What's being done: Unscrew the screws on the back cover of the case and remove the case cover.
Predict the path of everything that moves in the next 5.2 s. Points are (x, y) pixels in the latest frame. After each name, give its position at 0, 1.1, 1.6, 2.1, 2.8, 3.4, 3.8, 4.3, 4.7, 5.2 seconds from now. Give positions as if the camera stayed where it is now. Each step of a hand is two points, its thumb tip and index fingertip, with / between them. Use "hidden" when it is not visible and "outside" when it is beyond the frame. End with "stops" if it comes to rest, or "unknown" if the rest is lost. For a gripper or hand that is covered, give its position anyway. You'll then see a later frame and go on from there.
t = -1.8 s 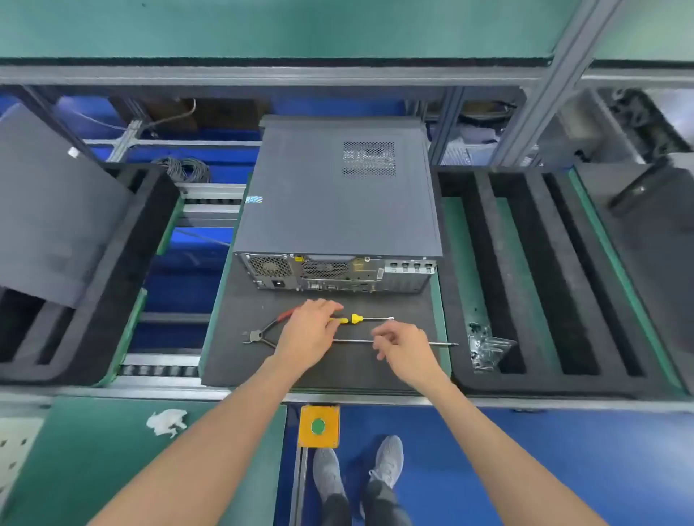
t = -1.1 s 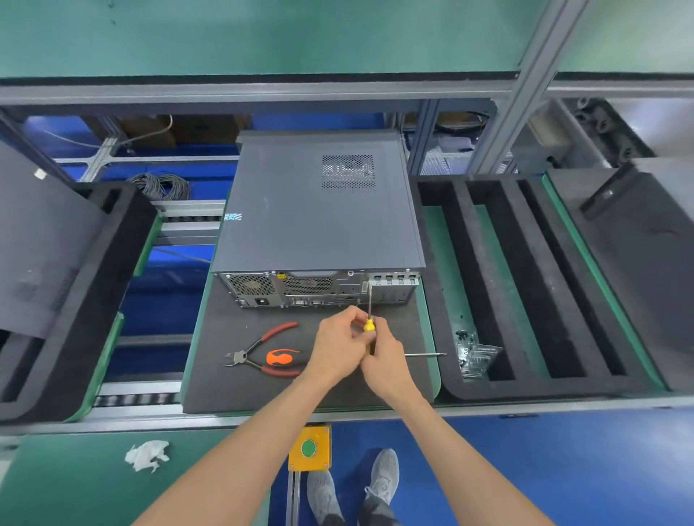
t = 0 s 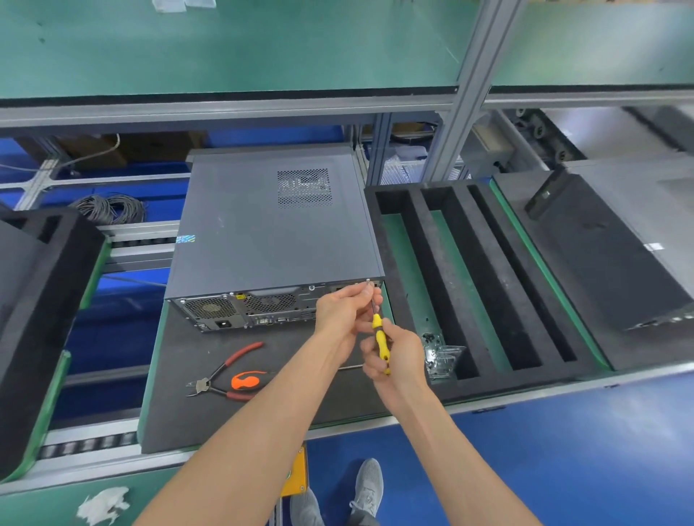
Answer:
yellow-handled screwdriver: (377, 324) (377, 327) (380, 318) (379, 319) (378, 320) (378, 321) (376, 321) (377, 328) (301, 330) (236, 338)
left hand: (371, 292)/(374, 288) (371, 287)/(378, 287) (368, 287)/(377, 286) (367, 288)/(376, 287) (367, 287)/(376, 287) (367, 287)/(377, 286) (367, 286)/(377, 286) (362, 291)/(369, 292) (264, 305)/(268, 324) (229, 308)/(242, 305)
right hand: (382, 323)/(363, 326) (378, 316)/(364, 335) (373, 317)/(375, 326) (374, 312)/(377, 322) (370, 316)/(376, 324) (388, 315)/(368, 333) (386, 316)/(369, 335) (384, 327)/(366, 346) (310, 329)/(296, 356) (242, 340)/(225, 357)

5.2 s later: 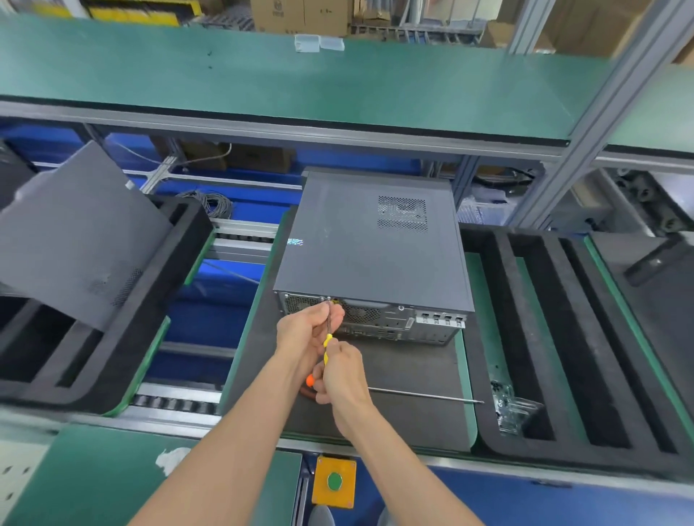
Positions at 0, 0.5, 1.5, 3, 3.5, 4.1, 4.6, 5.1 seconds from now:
right hand: (334, 342)/(318, 354) (332, 343)/(314, 349) (320, 337)/(313, 348) (315, 336)/(309, 350) (313, 329)/(306, 347) (336, 338)/(316, 350) stops

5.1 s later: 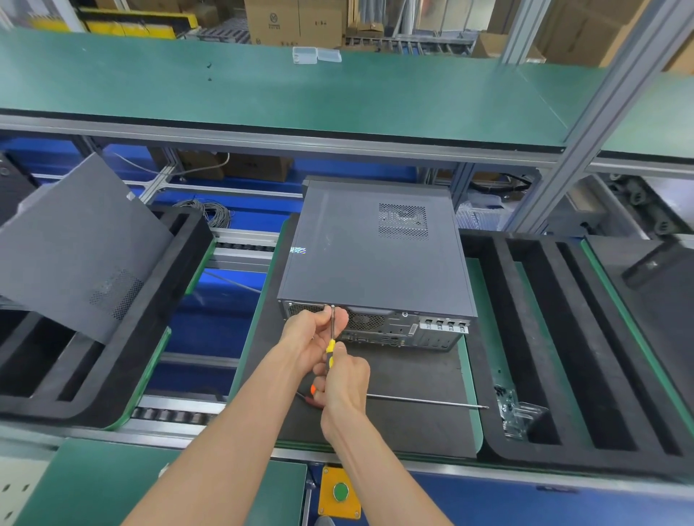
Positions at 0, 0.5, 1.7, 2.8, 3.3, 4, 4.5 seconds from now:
yellow-handled screwdriver: (331, 346) (331, 347) (332, 350) (351, 344) (468, 355) (532, 382) (460, 342)
left hand: (334, 312)/(339, 311) (332, 311)/(338, 312) (335, 309)/(340, 310) (321, 327)/(319, 338) (454, 376)/(453, 375) (511, 319)/(503, 357) (423, 330)/(437, 342)
right hand: (340, 347)/(322, 360) (337, 348)/(321, 361) (333, 337)/(325, 354) (348, 349)/(339, 360) (454, 355)/(445, 364) (519, 390)/(517, 397) (450, 350)/(441, 352)

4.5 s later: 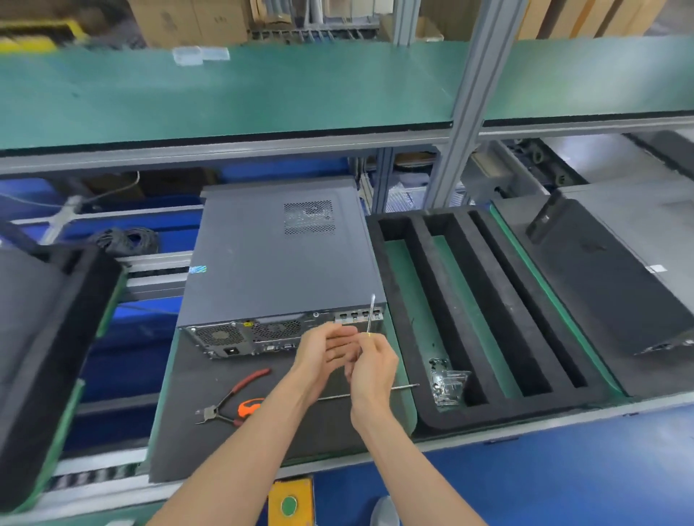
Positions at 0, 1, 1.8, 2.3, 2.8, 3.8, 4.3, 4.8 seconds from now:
yellow-handled screwdriver: (368, 332) (309, 321) (319, 318) (387, 306) (480, 293) (558, 272) (560, 282) (552, 282)
dark gray computer case cover: (282, 252) (280, 252) (279, 252) (373, 230) (500, 260) (577, 273) (599, 278) (555, 271)
left hand: (337, 326)/(354, 335) (280, 306)/(274, 319) (289, 306)/(285, 316) (373, 276)/(354, 278) (482, 240)/(474, 241) (597, 217)/(587, 224) (624, 194)/(612, 193) (570, 217)/(561, 219)
right hand: (361, 341)/(350, 346) (290, 313)/(290, 328) (291, 307)/(293, 323) (372, 285)/(348, 306) (478, 266)/(445, 277) (539, 262)/(536, 247) (551, 266)/(556, 247) (543, 267)/(548, 248)

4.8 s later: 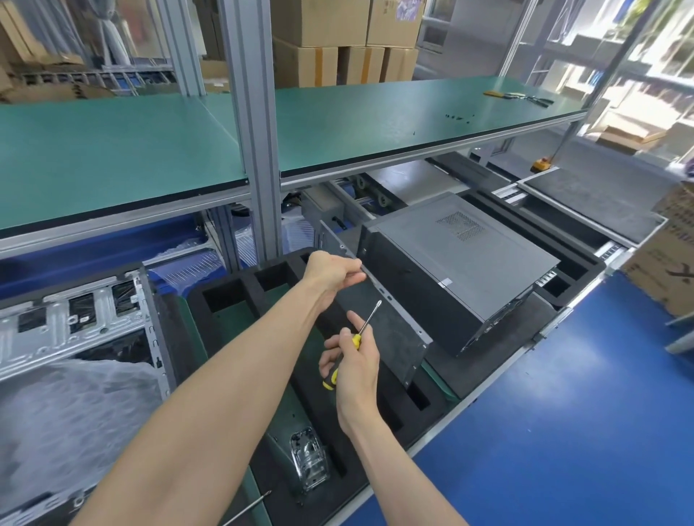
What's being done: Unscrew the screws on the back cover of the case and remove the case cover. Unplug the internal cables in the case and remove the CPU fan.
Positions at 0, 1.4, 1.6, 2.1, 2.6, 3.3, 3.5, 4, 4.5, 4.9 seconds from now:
yellow-handled screwdriver: (356, 342) (107, 414) (106, 414) (84, 417) (206, 375) (318, 341) (323, 333) (333, 337) (321, 333) (258, 327)
white bubble wrap sheet: (76, 428) (97, 404) (85, 408) (59, 340) (209, 298) (297, 302) (310, 317) (299, 312) (301, 314) (302, 320)
left hand: (360, 266)/(355, 268) (30, 474)/(52, 396) (16, 448)/(32, 387) (35, 447)/(32, 355) (201, 362)/(173, 303) (282, 318)/(264, 285) (299, 329)/(287, 301) (317, 325)/(304, 306) (302, 313)/(297, 304) (232, 298)/(246, 292)
right hand: (344, 328)/(344, 308) (100, 434)/(74, 418) (97, 424)/(75, 424) (39, 371)/(49, 381) (201, 325)/(184, 322) (314, 346)/(299, 335) (320, 340)/(314, 319) (333, 342)/(332, 323) (320, 340)/(318, 321) (259, 333)/(251, 318)

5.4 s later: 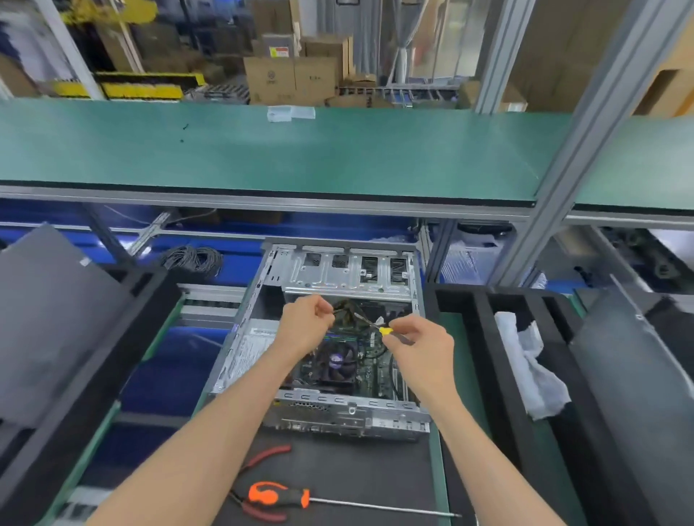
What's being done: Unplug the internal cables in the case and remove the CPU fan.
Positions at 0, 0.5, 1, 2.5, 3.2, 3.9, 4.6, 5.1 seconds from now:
yellow-handled screwdriver: (385, 331) (388, 343) (395, 344) (397, 338) stops
black and yellow cable bundle with white connectors: (345, 312) (351, 314) (357, 312) (345, 313) (349, 317) (325, 319) (340, 309) (340, 309)
left hand: (331, 315)/(332, 310) (340, 319)/(337, 315) (353, 311)/(352, 305) (370, 330)/(368, 327) (355, 320)/(357, 319) (364, 327)/(373, 320) (386, 336)/(386, 337) (391, 338)/(391, 339)
right hand: (386, 334)/(386, 328) (393, 347)/(392, 341) (401, 349)/(399, 344) (395, 346)/(393, 335) stops

